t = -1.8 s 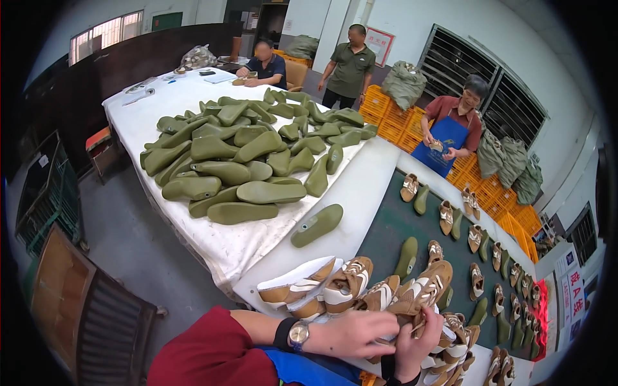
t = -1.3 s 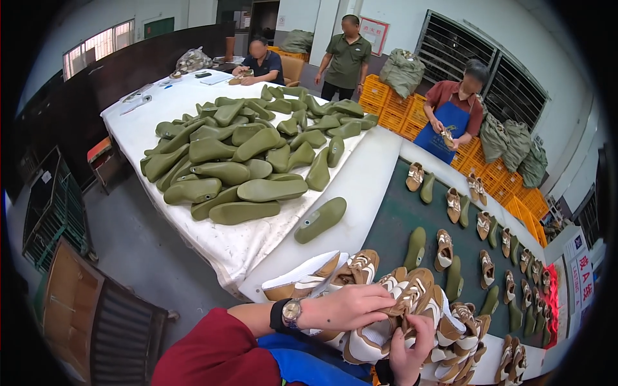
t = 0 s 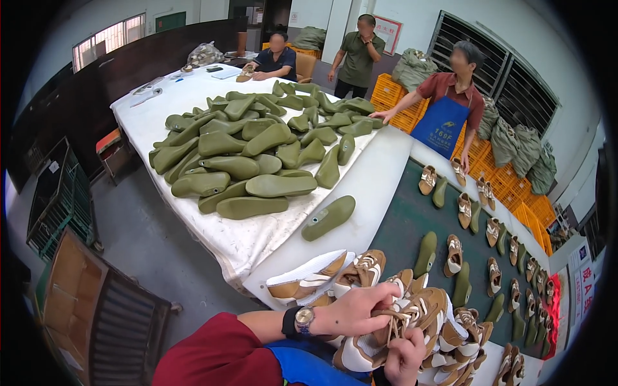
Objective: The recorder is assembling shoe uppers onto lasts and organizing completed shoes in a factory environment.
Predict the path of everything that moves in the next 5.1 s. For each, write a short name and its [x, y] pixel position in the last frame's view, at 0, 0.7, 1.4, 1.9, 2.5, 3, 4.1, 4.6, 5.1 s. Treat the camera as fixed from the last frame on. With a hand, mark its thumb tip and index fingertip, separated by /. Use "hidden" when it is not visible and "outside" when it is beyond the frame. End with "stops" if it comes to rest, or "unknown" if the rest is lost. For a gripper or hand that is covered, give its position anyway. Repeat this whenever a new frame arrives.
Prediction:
brown and white sneaker upper: [398, 323] [403, 308] [403, 304] [402, 298] [426, 285] [432, 264] [442, 238] stops
green shoe last: [328, 218] [328, 218] [328, 218] [328, 218] [328, 218] [328, 218] [328, 218] [332, 217] [368, 217]
left hand: [386, 317]/[396, 298] [387, 326]/[396, 321] [384, 328]/[415, 308] [391, 308]/[401, 296] [396, 328]/[412, 283] [378, 313]/[387, 294] [413, 231]/[415, 215] [317, 230]/[323, 207] [365, 217]/[367, 204]
right hand: [393, 344]/[390, 340] [402, 331]/[416, 324] [402, 325]/[417, 316] [398, 337]/[416, 324] [373, 342]/[403, 330] [390, 347]/[426, 329] outside outside outside

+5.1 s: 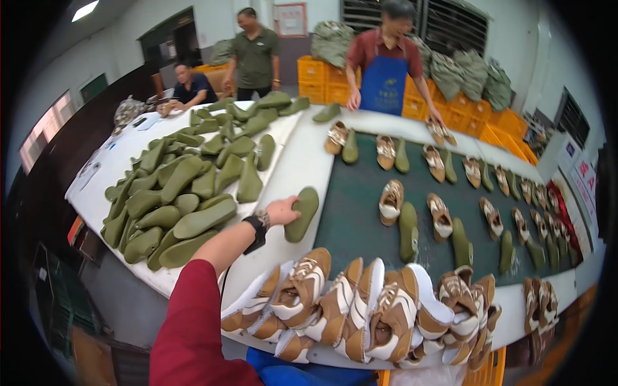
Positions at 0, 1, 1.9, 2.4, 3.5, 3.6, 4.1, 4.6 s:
green shoe last: [301, 214] [336, 235] stops
brown and white sneaker upper: [301, 287] [301, 287] [321, 307] [324, 309] [325, 309] [324, 308] [331, 307] [316, 306]
left hand: [299, 215]/[298, 200] [280, 292]/[289, 271] [296, 366]/[296, 344] [291, 333]/[291, 313] [301, 340]/[303, 328] [307, 343]/[306, 328] [310, 338]/[309, 328] [309, 353]/[298, 349]
right hand: [391, 384]/outside [399, 385]/[398, 384] [317, 336]/[315, 322] [318, 337]/[308, 327] [321, 338]/[318, 329] [326, 335]/[326, 326] [324, 340]/[326, 333] [330, 341]/[334, 327]

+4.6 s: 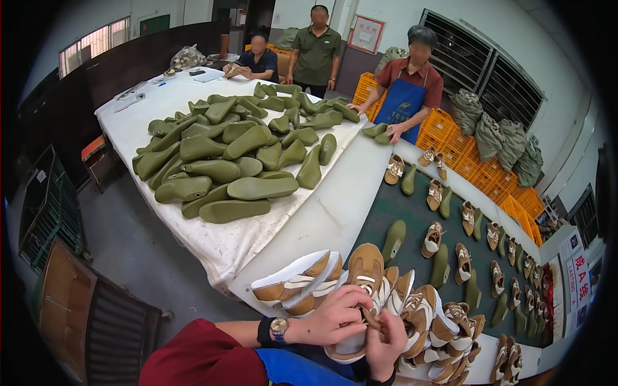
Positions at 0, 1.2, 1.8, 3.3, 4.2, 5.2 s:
brown and white sneaker upper: [359, 295] [362, 295] [364, 297] [364, 306] [365, 315] [371, 319]
left hand: [364, 329]/[352, 325] [356, 317]/[368, 310] [355, 325]/[353, 328] [358, 329]/[346, 327] [356, 340]/[343, 337] [353, 335]/[367, 321]
right hand: [373, 325]/[382, 312] [370, 321]/[379, 312] [372, 322]/[375, 311] [351, 330]/[366, 316] [346, 341]/[356, 332] [366, 335]/[370, 335]

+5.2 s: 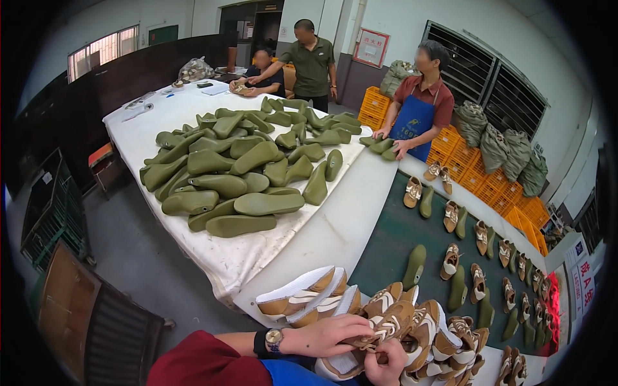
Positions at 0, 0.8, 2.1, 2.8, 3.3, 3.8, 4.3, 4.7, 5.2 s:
brown and white sneaker upper: [375, 334] [374, 331] [376, 331] [402, 334] [414, 261] [406, 229] [427, 248] stops
left hand: [356, 350]/[371, 336] [355, 342]/[367, 327] [355, 342]/[366, 326] [353, 348]/[387, 321] [380, 288]/[394, 263] [402, 240]/[399, 227] [432, 254]/[436, 244] outside outside
right hand: [369, 350]/[373, 350] [367, 350]/[369, 344] [367, 349]/[368, 345] [403, 346]/[407, 345] [428, 367]/[446, 357] outside unknown

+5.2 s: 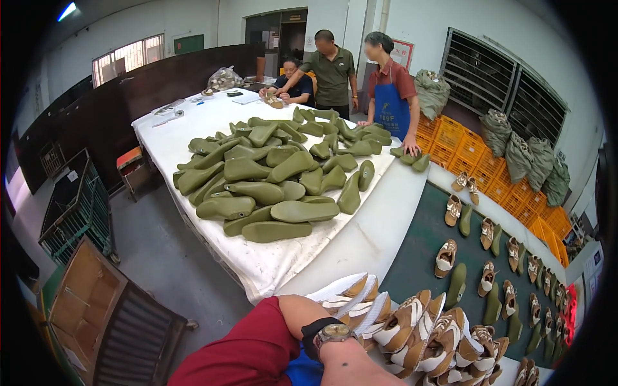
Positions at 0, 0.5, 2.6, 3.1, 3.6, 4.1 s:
green shoe last: [304, 210] [304, 210] [304, 210] [304, 210] [331, 219] [352, 226]
left hand: outside outside [328, 233]/[336, 217] [289, 225]/[279, 197] [321, 230]/[331, 209] [362, 222]/[345, 211]

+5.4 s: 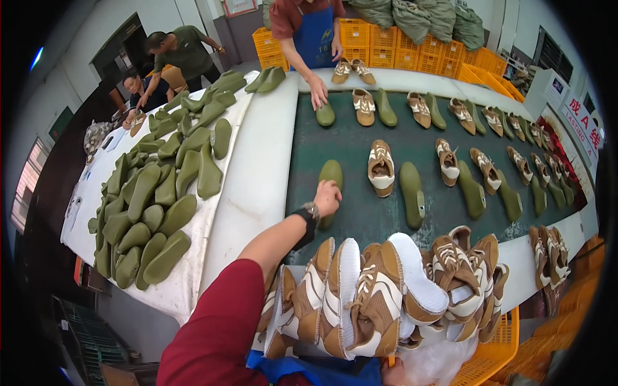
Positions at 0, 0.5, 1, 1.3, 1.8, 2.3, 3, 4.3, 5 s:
green shoe last: [328, 191] [337, 188] [353, 181] stops
brown and white sneaker upper: [246, 291] [246, 291] [259, 285] [260, 280] [235, 273] [233, 275] [280, 291] [314, 313] [307, 309]
left hand: [330, 203]/[338, 200] [313, 213]/[322, 190] [266, 310]/[252, 283] [257, 302]/[240, 282] [227, 301]/[211, 278] [191, 301]/[214, 283] [244, 318]/[251, 287] [263, 330]/[259, 312] [284, 345]/[288, 341]
right hand: [385, 361]/[392, 359] [385, 357]/[393, 353] [367, 364]/[374, 349] [288, 374]/[283, 361] [276, 349]/[253, 334] [261, 328]/[253, 310] [279, 336]/[266, 320] [298, 363]/[295, 366] [297, 356]/[294, 345]

